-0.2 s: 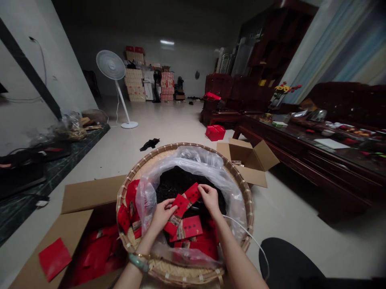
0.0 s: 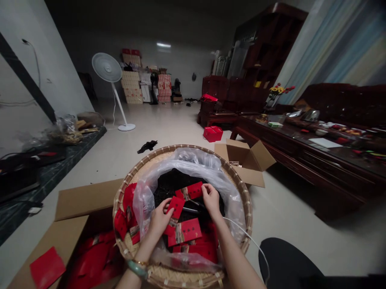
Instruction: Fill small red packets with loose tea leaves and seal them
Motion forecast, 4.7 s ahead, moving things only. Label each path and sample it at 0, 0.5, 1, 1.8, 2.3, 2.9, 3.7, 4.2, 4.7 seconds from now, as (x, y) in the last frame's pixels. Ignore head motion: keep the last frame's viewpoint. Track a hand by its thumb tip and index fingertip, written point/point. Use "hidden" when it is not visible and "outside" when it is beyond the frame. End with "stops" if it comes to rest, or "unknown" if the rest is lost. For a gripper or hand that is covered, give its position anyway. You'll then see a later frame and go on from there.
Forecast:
small red tea packet: (190, 192) (192, 191) (186, 196) (185, 203) (183, 208) (179, 214) (180, 202) (171, 198) (171, 195)
small red tea packet: (174, 214) (179, 213) (188, 230) (184, 234) stops
black handheld heat sealer: (193, 210) (193, 210) (193, 210) (193, 210) (193, 210) (193, 210) (193, 210) (193, 210) (195, 218)
left hand: (173, 208)/(173, 200) (181, 218)/(180, 206) (184, 226)/(184, 210) (184, 193)/(185, 193) (188, 199)/(190, 209) (183, 196)/(185, 212) (190, 206)/(189, 197) (177, 198)/(170, 187) (176, 196)/(170, 184)
right hand: (203, 186)/(200, 187) (205, 187)/(204, 189) (201, 193)/(200, 195) (191, 195)/(191, 195) (189, 203)/(187, 204) (185, 203)/(182, 205) (183, 193)/(183, 200) (192, 185)/(187, 187) (194, 211)/(192, 199)

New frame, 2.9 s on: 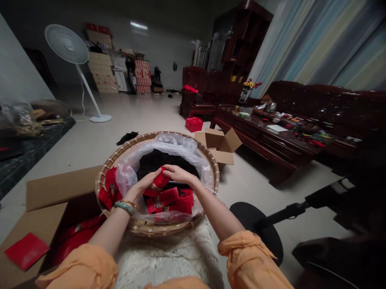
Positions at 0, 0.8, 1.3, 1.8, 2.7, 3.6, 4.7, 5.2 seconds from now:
small red tea packet: (159, 181) (160, 174) (152, 173) (152, 171) (149, 169) (150, 170) (160, 166) (155, 167)
black handheld heat sealer: (177, 182) (177, 182) (177, 182) (172, 182) (160, 157) stops
handful of dark tea leaves: hidden hidden hidden hidden hidden (172, 166) (163, 154) hidden
left hand: (162, 167)/(165, 181) (168, 175)/(169, 171) (158, 173)/(151, 164) (157, 171)/(151, 162) (155, 170)/(146, 164) (156, 171)/(148, 165) (164, 169)/(158, 162) (160, 168)/(152, 162)
right hand: (164, 172)/(161, 175) (163, 166)/(163, 172) (170, 160)/(166, 163) (172, 182)/(172, 174) (162, 171)/(162, 162) (175, 159)/(169, 160) (174, 143)/(161, 147) (169, 180)/(166, 168)

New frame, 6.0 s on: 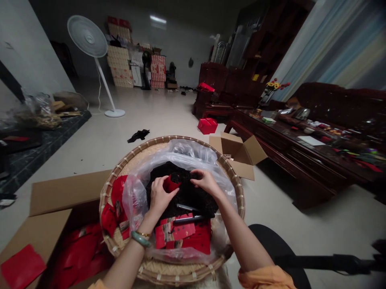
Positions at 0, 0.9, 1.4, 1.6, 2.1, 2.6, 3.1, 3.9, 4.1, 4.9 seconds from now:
small red tea packet: (171, 184) (174, 184) (174, 186) (178, 186) (177, 182) (175, 183) (176, 190) (174, 190) (173, 189) (175, 193)
left hand: (176, 188)/(169, 177) (180, 185)/(171, 176) (180, 187)/(173, 177) (180, 188)/(178, 177) (182, 185)/(176, 174) (180, 185)/(173, 173) (178, 194)/(179, 179) (172, 193)/(174, 190) (171, 191)/(171, 189) (179, 200)/(179, 181)
right hand: (192, 181)/(190, 174) (188, 173)/(183, 171) (178, 184)/(177, 179) (181, 189)/(180, 184) (179, 181)/(180, 179) (191, 178)/(189, 175) (181, 191)/(177, 188) (180, 194)/(178, 188) (178, 192)/(177, 187) (183, 196)/(180, 191)

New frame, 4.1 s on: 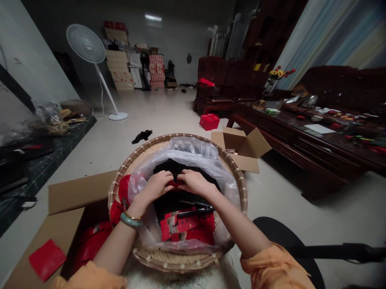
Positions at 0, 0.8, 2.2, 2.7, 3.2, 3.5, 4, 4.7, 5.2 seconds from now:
left hand: (173, 187)/(172, 185) (180, 195)/(180, 177) (178, 177)/(180, 177) (181, 181)/(181, 179) (178, 178)/(180, 177) (183, 189)/(181, 182) (178, 192)/(182, 182) (181, 190)/(181, 183) (181, 190)/(179, 185)
right hand: (179, 187)/(179, 182) (184, 191)/(181, 186) (180, 177)/(184, 177) (181, 179)/(182, 173) (179, 177)/(180, 175) (180, 177)/(180, 177) (181, 193)/(181, 187) (181, 185)/(178, 184) (190, 182)/(188, 170)

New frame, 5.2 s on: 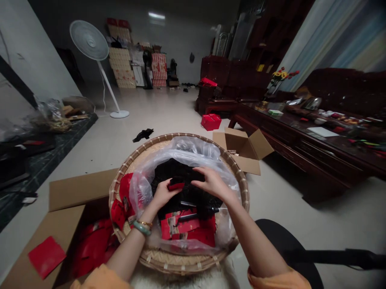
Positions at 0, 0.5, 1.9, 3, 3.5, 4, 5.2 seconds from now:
small red tea packet: (176, 186) (176, 190) (170, 193) (178, 201) stops
black handheld heat sealer: (197, 212) (197, 212) (203, 191) (190, 184) stops
left hand: (182, 191)/(181, 185) (177, 179)/(179, 181) (177, 185)/(178, 182) (180, 177)/(187, 177) stops
right hand: (192, 183)/(190, 171) (181, 179)/(181, 180) (197, 196)/(196, 185) (185, 187)/(182, 181) stops

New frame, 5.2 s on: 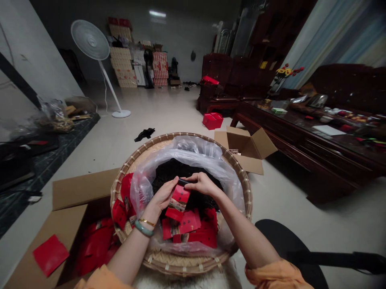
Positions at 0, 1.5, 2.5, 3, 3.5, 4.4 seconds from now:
small red tea packet: (178, 202) (176, 202) (181, 198) (111, 181) hidden hidden
small red tea packet: (184, 223) (184, 223) (184, 223) (184, 223) (182, 220) (181, 198)
black handheld heat sealer: (190, 185) (197, 204) (197, 204) (197, 204) (198, 205) (215, 201)
left hand: (180, 177)/(186, 179) (182, 181)/(180, 187) (178, 180)/(185, 185) (181, 215)/(178, 211) (179, 228)/(180, 217) (181, 191)/(181, 196)
right hand: (185, 187)/(182, 181) (184, 184)/(185, 186) (191, 181)/(192, 184) (175, 166)/(173, 165) (204, 214)/(198, 193) (187, 186)/(182, 175)

